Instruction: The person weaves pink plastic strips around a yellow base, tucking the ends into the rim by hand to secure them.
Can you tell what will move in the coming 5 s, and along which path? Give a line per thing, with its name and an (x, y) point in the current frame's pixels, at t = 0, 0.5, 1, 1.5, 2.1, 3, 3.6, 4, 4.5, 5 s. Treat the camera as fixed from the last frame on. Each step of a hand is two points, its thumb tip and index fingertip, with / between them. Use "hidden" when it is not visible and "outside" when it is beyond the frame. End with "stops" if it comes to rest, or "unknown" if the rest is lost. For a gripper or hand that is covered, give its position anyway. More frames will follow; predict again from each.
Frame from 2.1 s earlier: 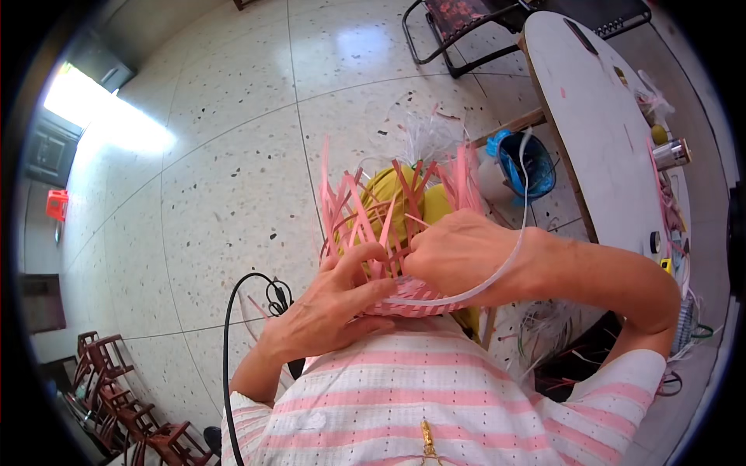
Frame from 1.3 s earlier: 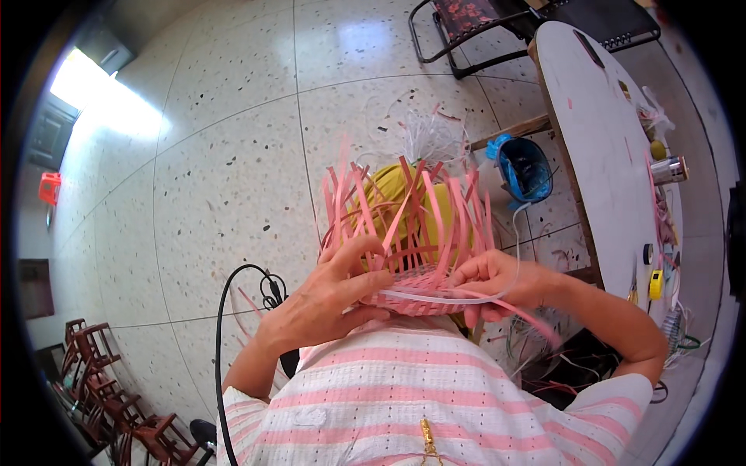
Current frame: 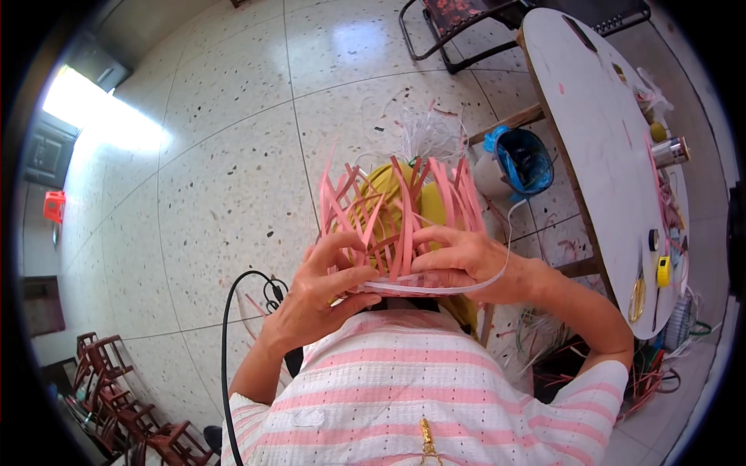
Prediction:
pink woven plastic basket: (399, 247) (396, 248) (399, 245) (400, 243) (394, 242) (389, 240) (367, 244) (369, 250) (383, 258) (388, 262)
translucent white plastic strip: (455, 290) (451, 260) (434, 249) (432, 274) (415, 281) (418, 266) (364, 281) (380, 289) (381, 278) (379, 277)
left hand: (374, 301)/(376, 277) (372, 305)/(377, 280) (365, 292)/(371, 268) (363, 287)/(361, 265) (360, 288)/(359, 267) (363, 289)/(362, 264) (370, 309)/(362, 254) (367, 316)/(354, 280) (384, 330)/(376, 294) (387, 332)/(382, 296)
right hand: (426, 286)/(405, 263) (444, 283)/(447, 282) (461, 258)/(456, 257) (456, 300)/(451, 311) (419, 291)/(421, 259) (420, 305)/(419, 288) (379, 280)/(375, 274) (402, 286)/(405, 282) (391, 263)/(385, 260) (391, 245)/(395, 239)

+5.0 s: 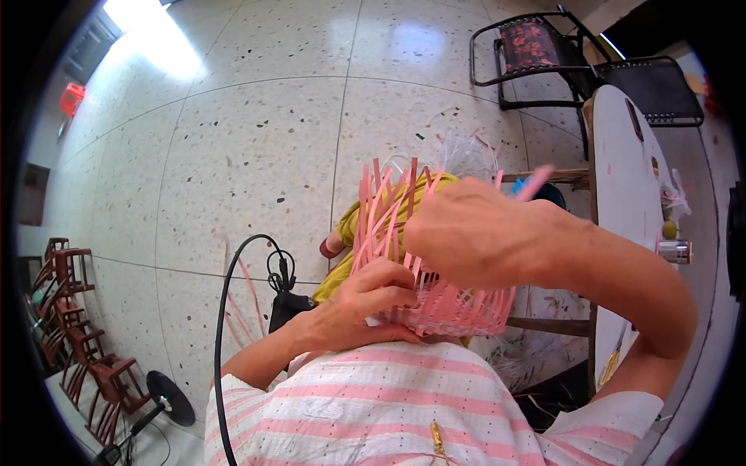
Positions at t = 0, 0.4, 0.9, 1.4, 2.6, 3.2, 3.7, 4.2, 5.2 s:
pink woven plastic basket: (431, 274) (431, 265) (431, 252) (435, 259) (438, 266) (433, 257) (437, 260) (439, 264) (433, 260)
translucent white plastic strip: (422, 285) (452, 309) (449, 304) (447, 314) (437, 291) (448, 304) (445, 305) (442, 301) (439, 299)
left hand: (407, 339)/(418, 305) (408, 333)/(417, 301) (407, 323)/(415, 283) (413, 331)/(449, 290) (411, 335)/(426, 303) (402, 308)/(411, 282) (401, 306)/(425, 286) (405, 318)/(425, 298) (399, 316)/(417, 295)
right hand: (448, 261)/(449, 255) (471, 311)/(464, 328) (470, 313)/(443, 312) (463, 325)/(434, 317) (466, 291)/(462, 287) (470, 311)/(454, 311) (457, 310)/(441, 304) (463, 305)/(453, 295) (463, 308)/(462, 310)

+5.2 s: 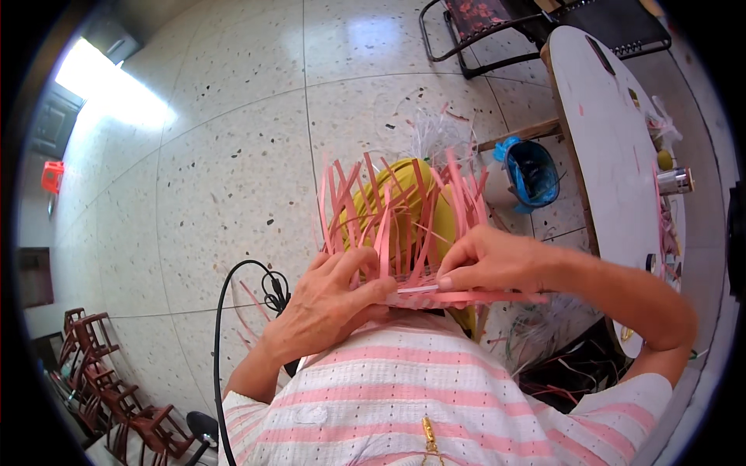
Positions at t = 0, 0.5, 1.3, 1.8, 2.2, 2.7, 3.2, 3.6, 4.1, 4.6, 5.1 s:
pink woven plastic basket: (406, 250) (408, 244) (413, 237) stops
translucent white plastic strip: (420, 289) (431, 288) (427, 278) (427, 277) (434, 284) (437, 275) (430, 286) (431, 288) (424, 269) (425, 270) (467, 293)
left hand: (383, 313)/(394, 290) (374, 295)/(387, 273) (383, 279)/(393, 263) (383, 284)/(396, 262) (405, 295)/(416, 273) (405, 298)/(412, 272) (403, 297)/(409, 273) (403, 301)/(410, 278) (405, 308)/(413, 287) (406, 302)/(410, 283) (402, 296)/(403, 280)
right hand: (446, 293)/(449, 295) (457, 295)/(438, 284) (446, 282)/(429, 275) (446, 283)/(426, 277) (445, 288)/(426, 281) (459, 274)/(453, 272) (452, 295)/(441, 301) (451, 290)/(450, 277) (446, 252)/(436, 243) (451, 254)/(456, 254) (485, 299)/(486, 311)

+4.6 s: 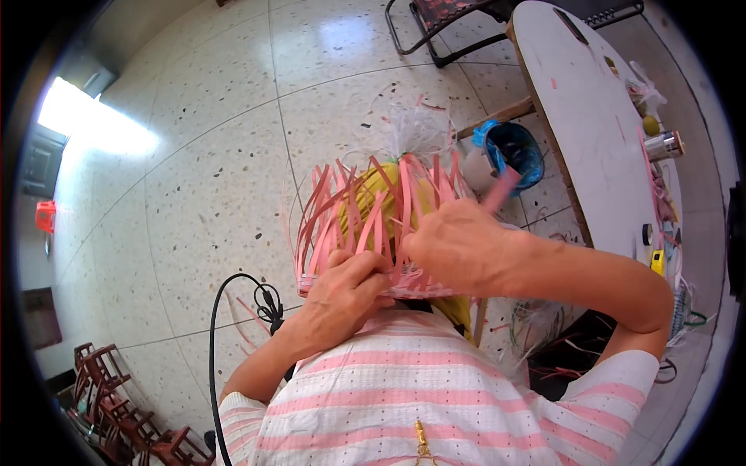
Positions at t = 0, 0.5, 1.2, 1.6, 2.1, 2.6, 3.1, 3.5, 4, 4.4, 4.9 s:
translucent white plastic strip: (402, 270) (449, 289) (408, 274) (455, 274) (440, 284) (453, 280) (466, 287) (449, 278) (439, 279) stops
right hand: (426, 250)/(432, 250) (469, 292)/(472, 304) (447, 265)/(447, 260) (473, 285)/(476, 294) (462, 280)/(459, 275) (469, 277)/(479, 281) (488, 294)/(484, 293) (450, 306)/(448, 273) (446, 296)/(450, 274) (458, 302)/(453, 276) (457, 295)/(452, 275)

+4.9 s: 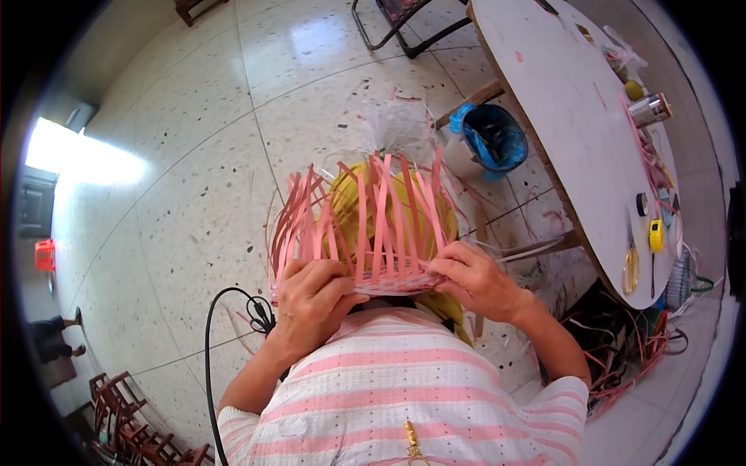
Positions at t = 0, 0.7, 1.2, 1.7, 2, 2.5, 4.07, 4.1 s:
translucent white plastic strip: (422, 277) (450, 255) (360, 281) (434, 179) (366, 271) (403, 278) (378, 284) (377, 278)
left hand: (363, 302)/(350, 288) (344, 302)/(337, 267) (342, 297)/(333, 275) (347, 303)/(337, 283) (343, 299)/(335, 279) (340, 295)/(334, 276) (370, 300)/(365, 288) (370, 300)/(365, 287)
right hand: (440, 291)/(432, 271) (369, 291)/(363, 281) (379, 285)/(372, 281) (374, 245)/(365, 240) (392, 258)/(397, 256) (431, 281)/(407, 275) (404, 279)/(403, 272) (410, 276)/(411, 270)

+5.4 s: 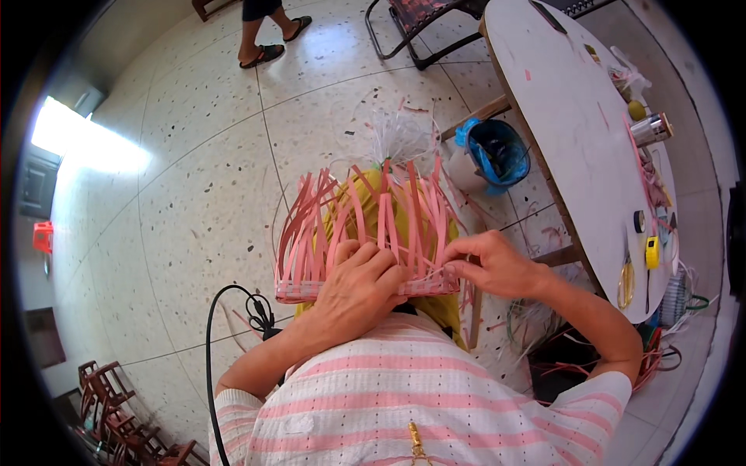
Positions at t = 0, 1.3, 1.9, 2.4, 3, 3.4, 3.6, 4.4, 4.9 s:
translucent white plastic strip: (441, 270) (460, 283) (462, 284) (453, 289) (454, 283) (452, 285) (448, 281) (434, 283) (442, 288)
left hand: (400, 299)/(406, 278) (421, 303)/(434, 277) (420, 305)/(424, 287) (419, 310)/(423, 290) (440, 301)/(449, 274) (428, 295)/(435, 277) (426, 289)/(430, 272) (426, 301)/(434, 277) (425, 304)/(433, 282)
right hand: (447, 272)/(438, 268) (470, 286)/(466, 291) (465, 261)/(464, 256) (437, 277)/(434, 254) (441, 269)/(450, 247) (443, 302)/(441, 264) (437, 291)/(448, 258) (435, 273)/(447, 255) (453, 276)/(448, 272)

